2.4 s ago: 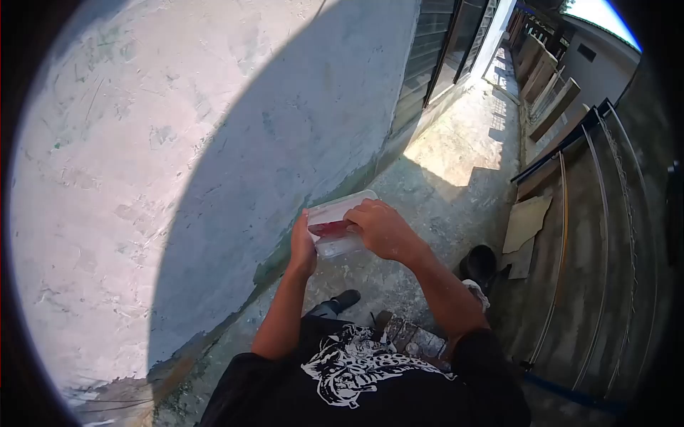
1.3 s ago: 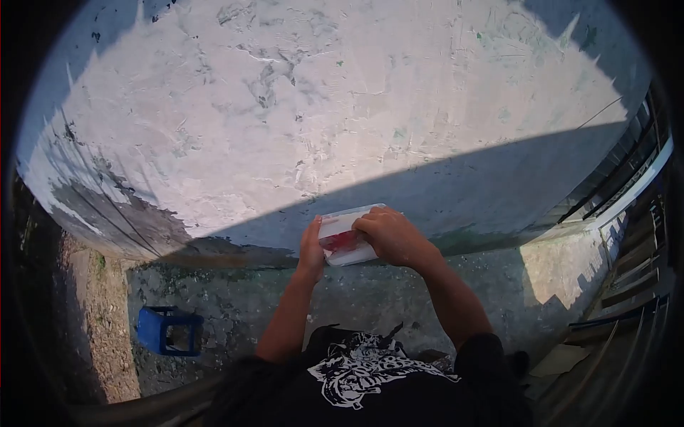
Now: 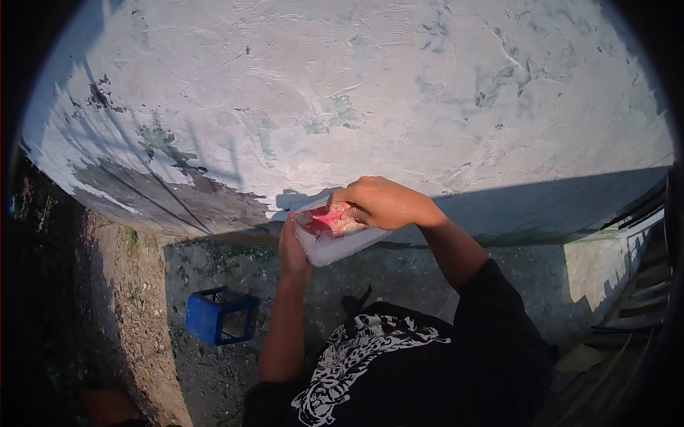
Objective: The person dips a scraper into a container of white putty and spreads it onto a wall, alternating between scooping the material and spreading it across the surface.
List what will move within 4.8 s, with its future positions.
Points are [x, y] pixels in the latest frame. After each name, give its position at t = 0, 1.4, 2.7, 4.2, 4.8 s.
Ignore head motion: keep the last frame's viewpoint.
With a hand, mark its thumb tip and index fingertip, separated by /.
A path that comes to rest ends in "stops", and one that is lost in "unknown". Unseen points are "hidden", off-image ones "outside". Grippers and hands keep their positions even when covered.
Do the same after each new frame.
red plastic scraper: [331, 219] [292, 205] [325, 154] [284, 217] [267, 233]
clear plastic container of white putty: [338, 232] [271, 228] [245, 220] [295, 231] [299, 235]
left hand: [290, 216]/[311, 206] [236, 205]/[261, 203] [207, 207]/[230, 203] [257, 204]/[279, 207] [267, 204]/[289, 210]
right hand: [355, 211]/[339, 204] [303, 207]/[301, 196] [321, 173]/[322, 156] [309, 223]/[300, 214] [288, 241]/[283, 229]

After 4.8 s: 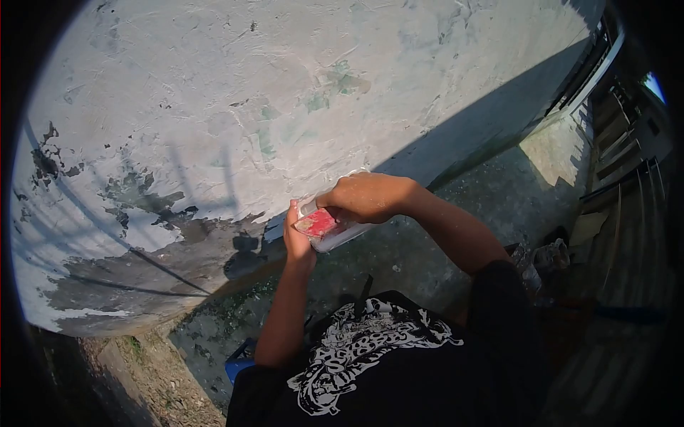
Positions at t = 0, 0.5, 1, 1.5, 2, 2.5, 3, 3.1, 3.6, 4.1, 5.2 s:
red plastic scraper: [318, 222] [333, 196] [344, 198] [329, 112] [357, 110] [319, 112] [388, 85] [390, 82] [309, 143] [294, 128] [168, 314]
clear plastic container of white putty: [338, 216] [348, 225] [334, 206] [302, 214] [283, 226] [271, 236] [278, 238] [275, 242] [253, 243] [230, 249] [186, 292]
left hand: [290, 202]/[315, 198] [294, 206]/[316, 200] [286, 201]/[307, 195] [255, 217]/[278, 206] [238, 236]/[256, 222] [228, 247]/[248, 230] [232, 248]/[249, 232] [232, 253]/[249, 237] [211, 260]/[228, 240] [188, 267]/[203, 249] [161, 288]/[174, 280]
right hand: [346, 216]/[333, 209] [348, 200]/[342, 192] [362, 198]/[364, 185] [336, 131]/[329, 117] [357, 127]/[354, 113] [330, 121]/[336, 120] [383, 99]/[385, 98] [389, 100]/[394, 94] [324, 164]/[321, 153] [298, 156]/[296, 138] [179, 313]/[174, 309]

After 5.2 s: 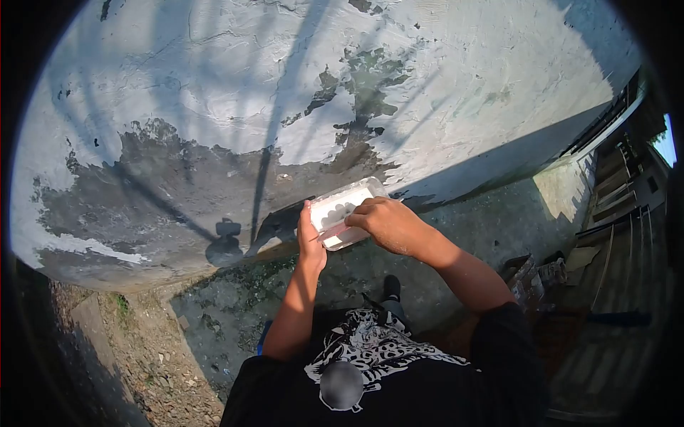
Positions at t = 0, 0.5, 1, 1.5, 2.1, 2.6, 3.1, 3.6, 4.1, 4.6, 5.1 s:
red plastic scraper: [338, 230] [325, 238] [316, 204] [315, 218] [338, 215] [343, 202] [339, 212] [338, 207] [341, 205] [332, 207] [330, 233]
clear plastic container of white putty: [347, 212] [336, 221] [327, 221] [332, 210] [343, 212] [347, 219] [345, 217] [347, 219] [349, 219] [343, 221] [342, 220]
left hand: [304, 204]/[326, 199] [292, 209]/[313, 204] [283, 206]/[301, 200] [290, 192]/[316, 190] [299, 196]/[320, 193] [303, 198]/[324, 195] [301, 197]/[324, 193] [303, 199]/[325, 194] [306, 199]/[327, 194] [302, 201]/[324, 196] [298, 202]/[320, 198]
right hand: [367, 227]/[358, 222] [357, 233]/[347, 228] [342, 205]/[338, 198] [346, 216]/[333, 211] [366, 216]/[360, 206] [376, 206]/[369, 195] [372, 218]/[362, 207] [373, 213]/[360, 203] [371, 213]/[360, 205] [364, 214]/[356, 204] [361, 233]/[354, 226]

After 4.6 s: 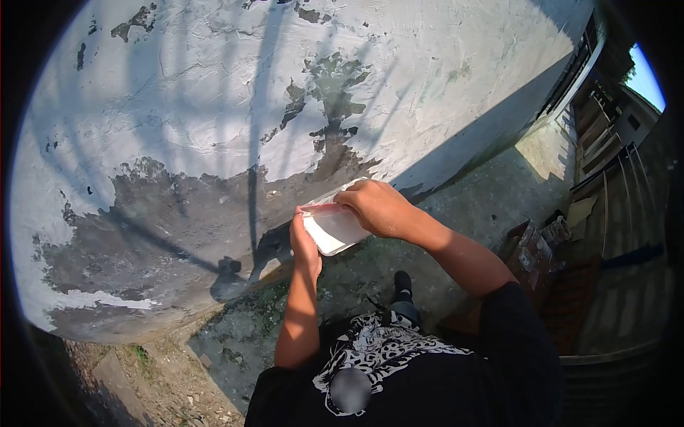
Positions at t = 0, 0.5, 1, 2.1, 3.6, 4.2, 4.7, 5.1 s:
red plastic scraper: [323, 208] [326, 232] [320, 207] [420, 162] [338, 80] [331, 95] [350, 98] [385, 108]
clear plastic container of white putty: [337, 221] [335, 221] [333, 230] [380, 212] [277, 227] [265, 227] [271, 229] [283, 228]
left hand: [294, 210]/[314, 202] [290, 212]/[311, 204] [287, 222]/[304, 213] [335, 211]/[350, 202] [227, 228]/[247, 218] [217, 225]/[237, 214] [224, 226]/[245, 219] [237, 221]/[257, 215]
right hand: [354, 208]/[344, 201] [356, 226]/[347, 221] [349, 206]/[342, 202] [432, 167]/[425, 162] [340, 100]/[340, 82] [329, 123]/[326, 103] [356, 97]/[353, 96] [386, 117]/[386, 116]

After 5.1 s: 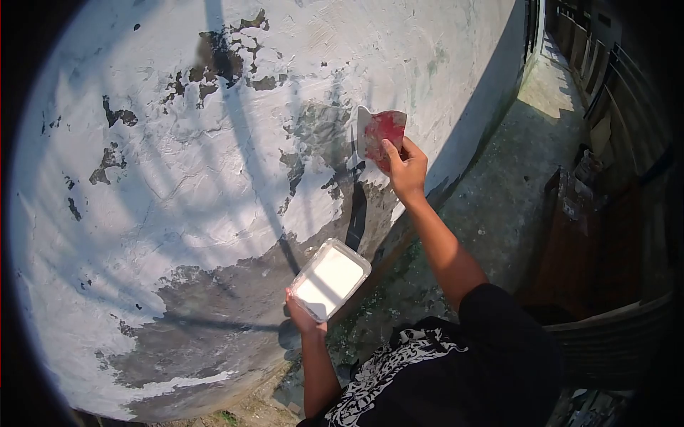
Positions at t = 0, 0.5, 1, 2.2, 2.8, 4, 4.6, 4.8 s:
red plastic scraper: [381, 136] [323, 179] [333, 146] [349, 151] [344, 154] [361, 268] [370, 283] [355, 267]
clear plastic container of white putty: [329, 281] [334, 281] [336, 266] [321, 291] [325, 294] [373, 269] [368, 263] [367, 265]
left hand: [285, 290]/[301, 276] [292, 288]/[309, 275] [292, 261]/[314, 251] [281, 304]/[297, 289] [283, 307]/[300, 291] [332, 274]/[349, 259] [328, 272]/[347, 258] [327, 272]/[344, 257]
right hand: [385, 145]/[384, 143] [336, 194]/[327, 181] [348, 163]/[335, 148] [353, 153]/[350, 149] [356, 171]/[351, 154] [386, 254]/[378, 250] [394, 258]/[385, 262] [384, 252]/[375, 251]

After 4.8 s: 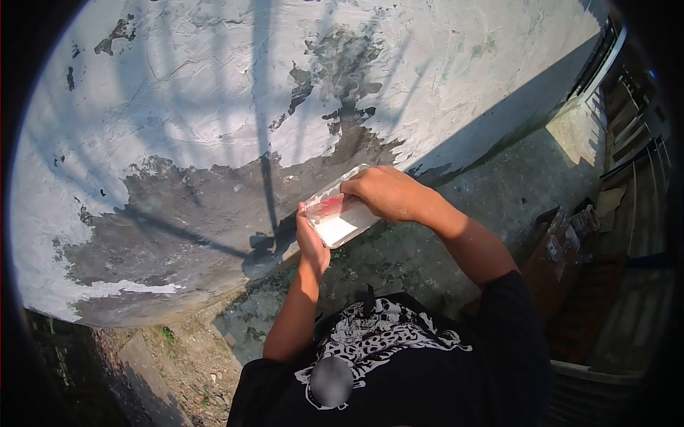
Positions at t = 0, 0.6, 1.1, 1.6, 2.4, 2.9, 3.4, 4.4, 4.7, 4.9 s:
red plastic scraper: [329, 206] [331, 216] [339, 182] [354, 168] [341, 178] [353, 116] [348, 118] [357, 137] [397, 142] [345, 130]
clear plastic container of white putty: [342, 210] [343, 215] [339, 219] [333, 216] [308, 219] [267, 233] [258, 232] [271, 230] [270, 233] [261, 236]
left hand: [299, 203]/[322, 194] [300, 207]/[321, 198] [289, 217]/[311, 204] [284, 217]/[307, 203] [267, 221]/[291, 205] [223, 242]/[245, 226] [216, 240]/[237, 225] [228, 237]/[248, 223] [228, 241]/[247, 226] [224, 246]/[242, 230]
right hand: [364, 201]/[355, 197] [363, 213]/[355, 205] [363, 186]/[365, 178] [369, 178]/[367, 164] [348, 177]/[342, 170] [348, 140]/[355, 122] [338, 142]/[347, 125] [360, 139]/[359, 138] [388, 155]/[390, 150] [339, 153]/[344, 135]

